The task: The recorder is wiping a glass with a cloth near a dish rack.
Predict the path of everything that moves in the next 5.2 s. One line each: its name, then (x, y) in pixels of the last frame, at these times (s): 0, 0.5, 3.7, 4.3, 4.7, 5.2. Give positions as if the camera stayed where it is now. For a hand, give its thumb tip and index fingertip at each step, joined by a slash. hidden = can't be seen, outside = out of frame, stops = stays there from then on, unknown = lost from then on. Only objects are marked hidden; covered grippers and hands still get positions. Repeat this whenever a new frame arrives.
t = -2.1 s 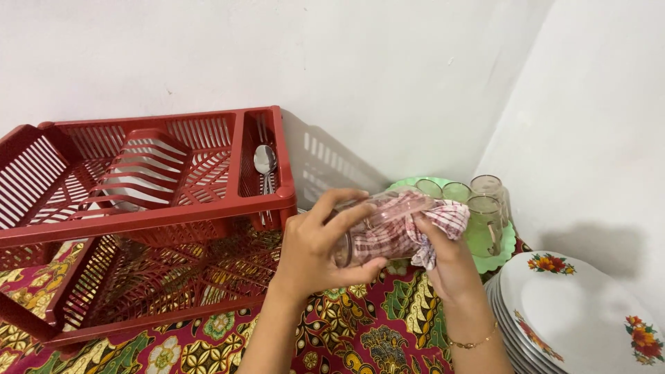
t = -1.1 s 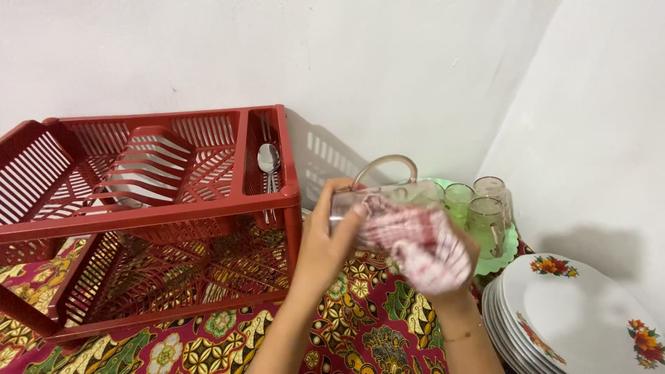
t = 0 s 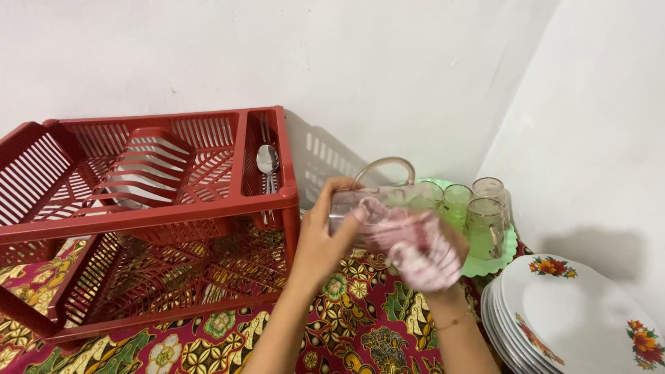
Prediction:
clear glass mug: (386, 215) (384, 214) (386, 234) (393, 220) (373, 218) (385, 224)
red and white checkered cloth: (414, 247) (419, 242) (401, 283) (437, 218) (419, 254) (427, 257)
left hand: (369, 212)/(362, 186) (366, 213)/(361, 187) (346, 201)/(375, 210) (390, 255)/(377, 191) (381, 229)/(355, 179) (372, 219)/(361, 210)
right hand: (414, 223)/(412, 240) (412, 225)/(419, 219) (415, 281)/(397, 269) (437, 208)/(429, 196) (436, 212)/(455, 217) (424, 267)/(435, 235)

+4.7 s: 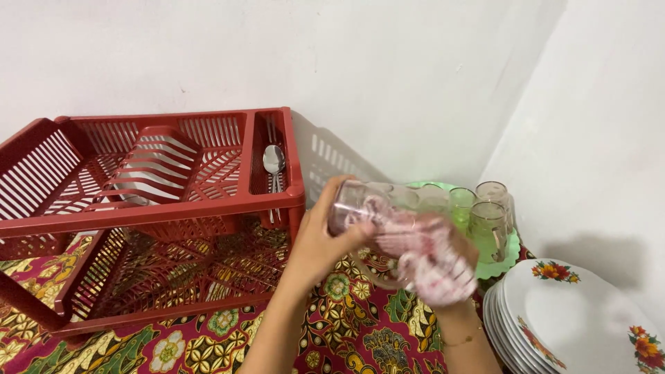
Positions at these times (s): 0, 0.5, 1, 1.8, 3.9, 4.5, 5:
clear glass mug: (380, 218) (392, 225) (398, 224) (408, 227) (393, 236) (391, 225) (407, 225)
red and white checkered cloth: (424, 256) (432, 258) (443, 224) (455, 221) (423, 273) (433, 254) (451, 230)
left hand: (389, 229)/(363, 180) (380, 219)/(368, 211) (388, 263)/(389, 203) (391, 271)/(406, 216) (361, 208)/(368, 217) (358, 213)/(374, 200) (382, 268)/(390, 198)
right hand: (441, 215)/(460, 219) (428, 268)/(440, 237) (449, 209)/(433, 194) (464, 200)/(443, 184) (413, 261)/(419, 250) (417, 255)/(436, 238) (466, 219)/(449, 212)

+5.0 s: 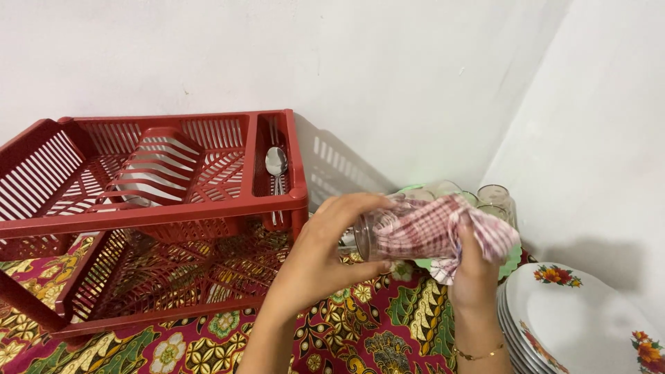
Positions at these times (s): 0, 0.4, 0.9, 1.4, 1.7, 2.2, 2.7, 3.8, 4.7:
clear glass mug: (407, 226) (397, 244) (409, 226) (408, 219) (402, 222) (400, 229) (399, 228) (351, 195) (401, 209)
red and white checkered cloth: (451, 232) (434, 279) (445, 228) (450, 233) (444, 223) (434, 267) (444, 245) (401, 242) (484, 222)
left hand: (382, 269)/(391, 200) (350, 205)/(380, 228) (389, 260)/(390, 201) (393, 253)/(387, 192) (390, 256)/(387, 195) (366, 226)/(374, 203) (373, 228)/(375, 206) (385, 230)/(331, 164) (421, 253)/(380, 177)
right hand: (466, 221)/(449, 214) (417, 279)/(428, 259) (455, 206)/(438, 207) (465, 223)/(463, 203) (459, 202)/(432, 194) (455, 287)/(458, 259) (465, 216)/(463, 225) (397, 290)/(428, 220) (447, 262)/(530, 230)

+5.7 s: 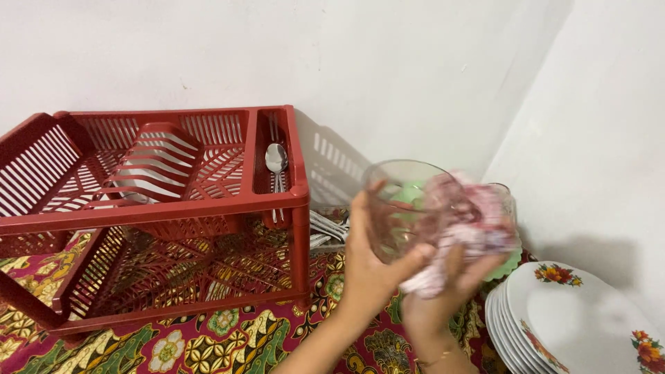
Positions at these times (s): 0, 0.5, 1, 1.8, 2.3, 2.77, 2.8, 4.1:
clear glass mug: (407, 208) (422, 217) (381, 196) (395, 202) (380, 198) (421, 212) (419, 212) (393, 204)
red and white checkered cloth: (463, 229) (485, 216) (420, 231) (436, 228) (411, 238) (491, 208) (487, 208) (439, 225)
left hand: (435, 249)/(387, 176) (432, 258)/(400, 180) (409, 234)/(361, 165) (416, 243)/(377, 169) (407, 234)/(361, 169) (437, 250)/(397, 179) (435, 249)/(394, 179) (417, 245)/(372, 171)
right hand: (462, 242)/(505, 219) (476, 232)/(520, 207) (421, 240)/(450, 215) (438, 232)/(460, 209) (410, 243)/(433, 218) (474, 228)/(537, 191) (469, 227)/(523, 192) (433, 240)/(447, 218)

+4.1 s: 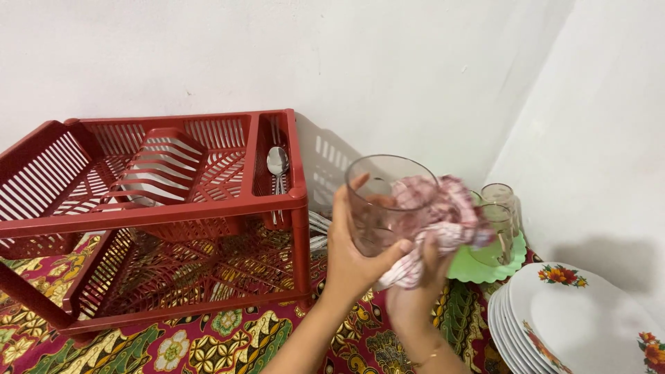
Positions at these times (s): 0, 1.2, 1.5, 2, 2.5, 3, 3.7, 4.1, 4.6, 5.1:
clear glass mug: (388, 204) (383, 204) (377, 199) (390, 204) (418, 219) (369, 193) (372, 196) (407, 211) (366, 194) (391, 204)
red and white checkered cloth: (436, 224) (434, 233) (423, 228) (438, 231) (496, 214) (407, 231) (405, 241) (475, 211) (408, 232) (434, 230)
left hand: (411, 244)/(367, 171) (408, 243)/(364, 173) (401, 239)/(359, 167) (412, 243)/(370, 172) (422, 264)/(400, 183) (393, 232)/(352, 163) (395, 236)/(352, 167) (416, 254)/(391, 179) (393, 229)/(351, 164) (408, 240)/(373, 172)
right hand: (430, 240)/(445, 218) (417, 252)/(429, 227) (412, 242)/(431, 216) (422, 246)/(431, 225) (475, 234)/(504, 209) (394, 246)/(417, 218) (394, 257)/(406, 229) (456, 227)/(485, 198) (396, 244)/(417, 213) (412, 244)/(429, 220)

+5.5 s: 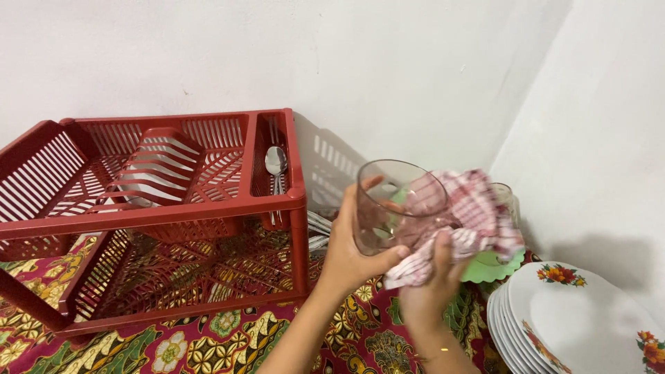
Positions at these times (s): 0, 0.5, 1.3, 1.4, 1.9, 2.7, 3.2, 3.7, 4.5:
clear glass mug: (397, 206) (390, 200) (394, 232) (386, 228) (378, 230) (386, 216) (392, 220) (401, 229) (393, 222)
red and white checkered cloth: (461, 222) (430, 234) (460, 219) (466, 213) (420, 251) (436, 249) (448, 240) (450, 230) (448, 240)
left hand: (410, 251)/(381, 174) (405, 239)/(364, 162) (417, 265)/(394, 203) (412, 261)/(374, 189) (414, 263)/(381, 193) (410, 245)/(374, 183) (414, 250)/(378, 187) (417, 262)/(391, 192) (412, 255)/(378, 186)
right hand: (430, 244)/(457, 220) (418, 235)/(431, 209) (462, 205)/(453, 196) (465, 211)/(471, 185) (417, 252)/(417, 224) (421, 247)/(428, 225) (432, 232)/(442, 217) (434, 222)/(448, 207) (431, 231)/(443, 214)

